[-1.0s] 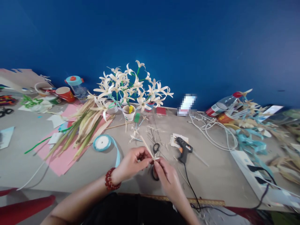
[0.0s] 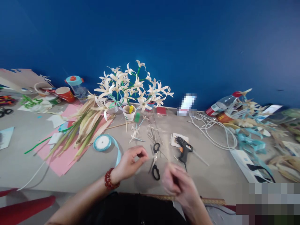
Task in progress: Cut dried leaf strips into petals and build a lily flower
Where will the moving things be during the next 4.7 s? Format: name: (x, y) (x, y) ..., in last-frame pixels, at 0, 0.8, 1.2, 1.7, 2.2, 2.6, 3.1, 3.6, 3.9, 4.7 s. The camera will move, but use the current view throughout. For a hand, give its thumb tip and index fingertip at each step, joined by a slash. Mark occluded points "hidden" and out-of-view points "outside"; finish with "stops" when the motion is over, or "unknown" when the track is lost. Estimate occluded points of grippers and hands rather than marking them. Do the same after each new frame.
wooden stick: (169, 165) (180, 161) (152, 160) (157, 156) (170, 163) (152, 159) (173, 153) (163, 152) (159, 154) (150, 159)
small dried leaf petal: (150, 157) (146, 152) (151, 156) (151, 155) (146, 154) (152, 156) (147, 151) (153, 154) (151, 160) (152, 156)
left hand: (149, 158)/(146, 162) (145, 154)/(142, 158) (149, 158)/(148, 162) (147, 155)/(145, 159) (144, 155)/(143, 159) (148, 157)/(146, 161) (144, 152)/(142, 155) (148, 155)/(150, 149) (152, 159)/(150, 159) (149, 159)/(149, 161)
right hand: (170, 164)/(170, 180) (172, 158)/(170, 174) (150, 158)/(153, 172) (162, 155)/(162, 169) (169, 158)/(170, 177) (149, 158)/(151, 169) (170, 158)/(169, 168) (154, 157)/(155, 159) (152, 160)/(154, 161) (152, 158)/(154, 174)

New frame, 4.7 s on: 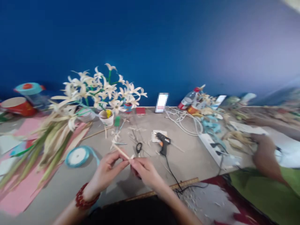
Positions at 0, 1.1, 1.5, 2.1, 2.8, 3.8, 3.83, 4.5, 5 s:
wooden stick: (131, 161) (136, 167) (136, 159) (145, 163) (118, 170) (125, 161) (126, 157) (139, 162) (154, 158)
small dried leaf petal: (132, 157) (132, 166) (129, 156) (130, 157) (120, 168) (110, 160) (112, 159) (116, 157) (121, 156)
left hand: (129, 161)/(130, 163) (127, 164)/(128, 166) (127, 157)/(126, 161) (126, 161)/(125, 164) (115, 168)/(116, 170) (108, 165)/(107, 163) (108, 166)/(108, 163) (113, 163)/(111, 160) (118, 162)/(116, 159)
right hand: (131, 159)/(136, 175) (142, 165)/(149, 183) (136, 157)/(132, 162) (143, 160)/(146, 177) (121, 170)/(131, 183) (124, 165)/(130, 179) (123, 164)/(128, 175) (139, 165)/(140, 178) (155, 161)/(151, 152)

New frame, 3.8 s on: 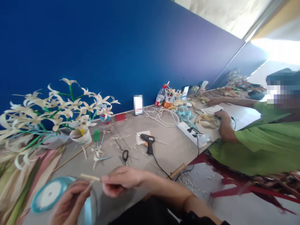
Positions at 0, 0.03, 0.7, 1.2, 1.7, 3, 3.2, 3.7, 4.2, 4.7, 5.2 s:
wooden stick: (102, 180) (102, 175) (119, 174) (141, 161) (125, 158) stops
small dried leaf petal: (91, 183) (93, 182) (97, 178) (103, 174) (116, 178) (112, 180) (118, 171) (112, 180) (110, 178) (109, 178) (112, 184)
left hand: (88, 191)/(87, 188) (90, 191)/(89, 189) (94, 186)/(93, 183) (99, 182)/(98, 180) (110, 181)/(111, 185) (109, 180)/(109, 185) (104, 181)/(105, 186) (107, 179)/(107, 184) (109, 178)/(108, 182) (104, 179)/(106, 181) (105, 184)/(105, 189)
right hand: (102, 184)/(115, 196) (101, 184)/(112, 193) (120, 177)/(126, 190) (142, 164)/(138, 156) (113, 186)/(116, 180) (113, 175)/(118, 178) (118, 166)/(123, 169) (116, 171)/(120, 175) (112, 175)/(116, 179) (112, 172)/(116, 176) (115, 176)/(120, 178)

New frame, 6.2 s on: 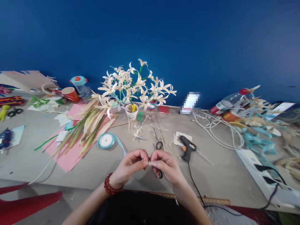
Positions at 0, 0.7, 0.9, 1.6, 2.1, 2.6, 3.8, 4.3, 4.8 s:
small dried leaf petal: (150, 163) (148, 160) (148, 159) (147, 159) (148, 157) (148, 156) (142, 147) (149, 153) (153, 155)
black-handled scissors: (158, 156) (158, 156) (158, 156) (158, 156) (158, 156) (158, 156) (157, 160) (166, 155) (156, 158)
left hand: (149, 162)/(146, 164) (145, 158)/(143, 162) (147, 159)/(146, 161) (146, 161)/(145, 164) (150, 159)/(147, 159) (148, 158)/(147, 159) (142, 149)/(141, 151) (150, 155)/(148, 157) (154, 158)/(151, 159)
right hand: (152, 163)/(154, 166) (161, 153)/(161, 158) (151, 157)/(153, 162) (149, 157)/(150, 161) (170, 159)/(170, 160) (162, 170)/(162, 168) (168, 170)/(166, 169) (174, 168)/(173, 164) (159, 168)/(159, 166)

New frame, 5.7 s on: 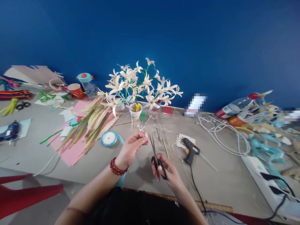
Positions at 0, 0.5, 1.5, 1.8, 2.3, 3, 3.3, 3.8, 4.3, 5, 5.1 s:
small dried leaf petal: (146, 136) (149, 136) (151, 138) (151, 138) (150, 138) (150, 139) (150, 139) (150, 140) (147, 142) (149, 155) (149, 156)
black-handled scissors: (155, 156) (155, 155) (157, 154) (157, 155) (156, 155) (157, 156) (157, 156) (160, 155) (159, 163) (157, 169) (157, 169)
left hand: (147, 138)/(146, 138) (150, 139)/(148, 140) (151, 140)/(149, 141) (151, 141)/(149, 142) (150, 140)/(148, 142) (150, 141)/(149, 143) (151, 142)/(149, 143) (151, 141)/(150, 143) (149, 143)/(148, 143) (147, 156)/(152, 145) (145, 156)/(151, 144)
right hand: (158, 165)/(157, 163) (158, 168)/(155, 163) (159, 165)/(158, 164) (157, 167)/(158, 164) (153, 165)/(158, 165) (157, 164)/(159, 165) (155, 164)/(159, 166) (160, 161)/(161, 163) (167, 173)/(166, 163) (151, 152)/(152, 155) (152, 152)/(154, 156)

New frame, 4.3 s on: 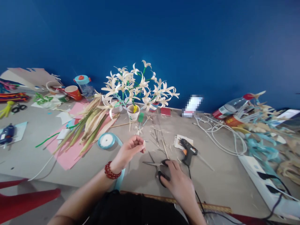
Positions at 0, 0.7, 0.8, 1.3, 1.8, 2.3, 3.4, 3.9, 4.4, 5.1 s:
small dried leaf petal: (144, 144) (146, 157) (146, 158) (149, 157) (147, 157) (149, 155) (156, 159) (151, 159) (151, 158) (158, 157)
black-handled scissors: (157, 165) (153, 171) stops
left hand: (146, 144)/(145, 144) (144, 158)/(149, 146) (142, 158)/(148, 146) (147, 157)/(145, 162) (145, 158)/(145, 160) (138, 152)/(141, 152) (142, 152)/(144, 153) (148, 157)/(150, 161) (148, 158)/(149, 162) (144, 157)/(146, 161)
right hand: (165, 174)/(164, 164) (148, 154)/(150, 157) (149, 153)/(151, 157) (151, 159)/(150, 155) (149, 158)/(149, 161) (154, 157)/(153, 160) (158, 156)/(157, 160) (154, 158)/(152, 158) (155, 158)/(153, 156) (160, 155)/(159, 159)

